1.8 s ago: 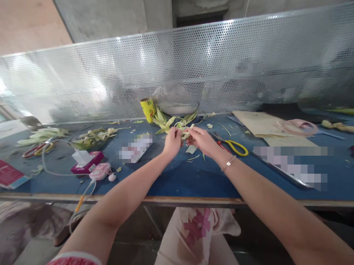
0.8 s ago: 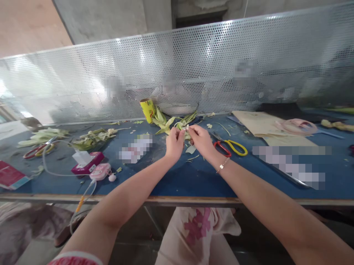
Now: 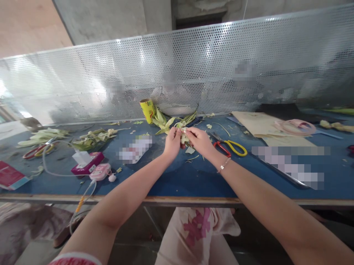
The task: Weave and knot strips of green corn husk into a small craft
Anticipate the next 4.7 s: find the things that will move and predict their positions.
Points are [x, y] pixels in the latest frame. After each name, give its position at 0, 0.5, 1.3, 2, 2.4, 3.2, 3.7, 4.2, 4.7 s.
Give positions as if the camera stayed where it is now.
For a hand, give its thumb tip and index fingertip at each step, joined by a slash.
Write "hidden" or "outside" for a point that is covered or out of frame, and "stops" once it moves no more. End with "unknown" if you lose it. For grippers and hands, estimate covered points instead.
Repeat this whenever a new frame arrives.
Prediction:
left hand: [181, 128]/[181, 134] [181, 128]/[181, 135] [180, 130]/[181, 136] [179, 127]/[178, 134] [178, 127]/[177, 134] [183, 130]/[181, 135] [176, 125]/[174, 132] [182, 128]/[179, 134] [182, 126]/[179, 134]
right hand: [185, 132]/[183, 136] [184, 132]/[184, 137] [184, 135]/[184, 141] [188, 129]/[186, 135] [193, 125]/[189, 128] [187, 129]/[189, 135] [192, 125]/[193, 131] [199, 121]/[198, 126] [188, 126]/[191, 136]

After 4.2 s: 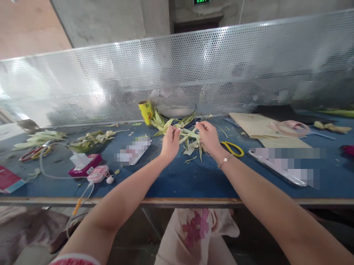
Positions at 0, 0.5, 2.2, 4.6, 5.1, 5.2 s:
woven green corn husk strips: [187, 134] [183, 134] [178, 133] [178, 133] [182, 134] [182, 134]
left hand: [179, 129]/[177, 135] [179, 128]/[176, 136] [172, 128]/[171, 135] [172, 129]/[173, 132] [176, 130]/[176, 133] [176, 131]/[176, 133]
right hand: [196, 123]/[196, 128] [186, 128]/[189, 137] [180, 134]/[183, 138] [179, 133]/[186, 136] [185, 129]/[192, 134] [185, 128]/[192, 134]

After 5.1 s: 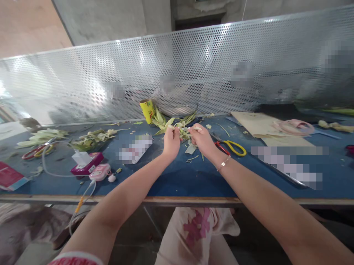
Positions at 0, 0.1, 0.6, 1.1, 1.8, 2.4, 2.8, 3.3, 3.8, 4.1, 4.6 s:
left hand: [178, 129]/[177, 132] [178, 129]/[178, 132] [177, 128]/[177, 131] [183, 128]/[182, 132] [179, 129]/[180, 132] [182, 133]/[183, 134] [182, 133]/[181, 136] [183, 131]/[180, 134] [180, 128]/[177, 133] [178, 128]/[175, 131] [186, 131]/[182, 135]
right hand: [187, 127]/[194, 133] [187, 127]/[194, 133] [188, 128]/[195, 134] [185, 136]/[186, 140] [184, 136]/[185, 142] [188, 136]/[186, 141] [186, 138]/[188, 141] [186, 137]/[190, 141] [194, 128]/[194, 127] [184, 137]/[184, 138] [187, 135]/[189, 139]

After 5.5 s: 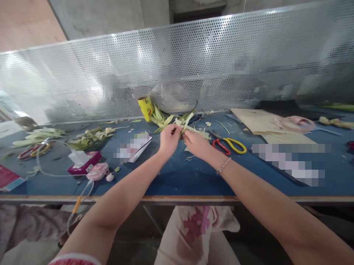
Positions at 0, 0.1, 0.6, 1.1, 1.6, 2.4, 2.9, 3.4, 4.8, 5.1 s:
right hand: [183, 135]/[182, 141] [183, 135]/[181, 140] [183, 135]/[181, 140] [184, 135]/[184, 141] [186, 132]/[185, 137] [190, 132]/[186, 135] [190, 132]/[186, 136] [188, 131]/[183, 134] [185, 134]/[183, 138] [183, 136]/[182, 140]

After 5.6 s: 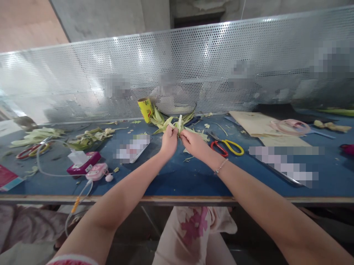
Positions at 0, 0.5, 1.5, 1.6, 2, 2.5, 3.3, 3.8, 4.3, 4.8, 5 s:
right hand: [181, 137]/[181, 142] [182, 136]/[183, 141] [184, 137]/[182, 134] [184, 136]/[182, 133] [185, 135]/[183, 138] [187, 136]/[185, 138] [186, 136]/[184, 137] [185, 135]/[182, 136] [185, 137]/[182, 141] [185, 136]/[186, 140] [186, 135]/[185, 140]

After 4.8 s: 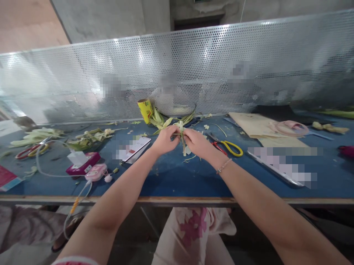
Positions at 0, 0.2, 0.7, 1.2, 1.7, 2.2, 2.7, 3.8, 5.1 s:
left hand: [177, 137]/[178, 137] [178, 137]/[178, 137] [179, 137]/[178, 138] [181, 136]/[178, 138] [183, 132]/[180, 136] [178, 128]/[176, 133] [177, 129]/[175, 133] [180, 129]/[177, 135] [176, 127]/[173, 133]
right hand: [184, 136]/[185, 141] [185, 136]/[185, 141] [186, 136]/[184, 141] [186, 136]/[183, 140] [184, 136]/[183, 140] [187, 133]/[187, 126] [185, 136]/[185, 131] [183, 139]/[181, 142] [186, 134]/[182, 131]

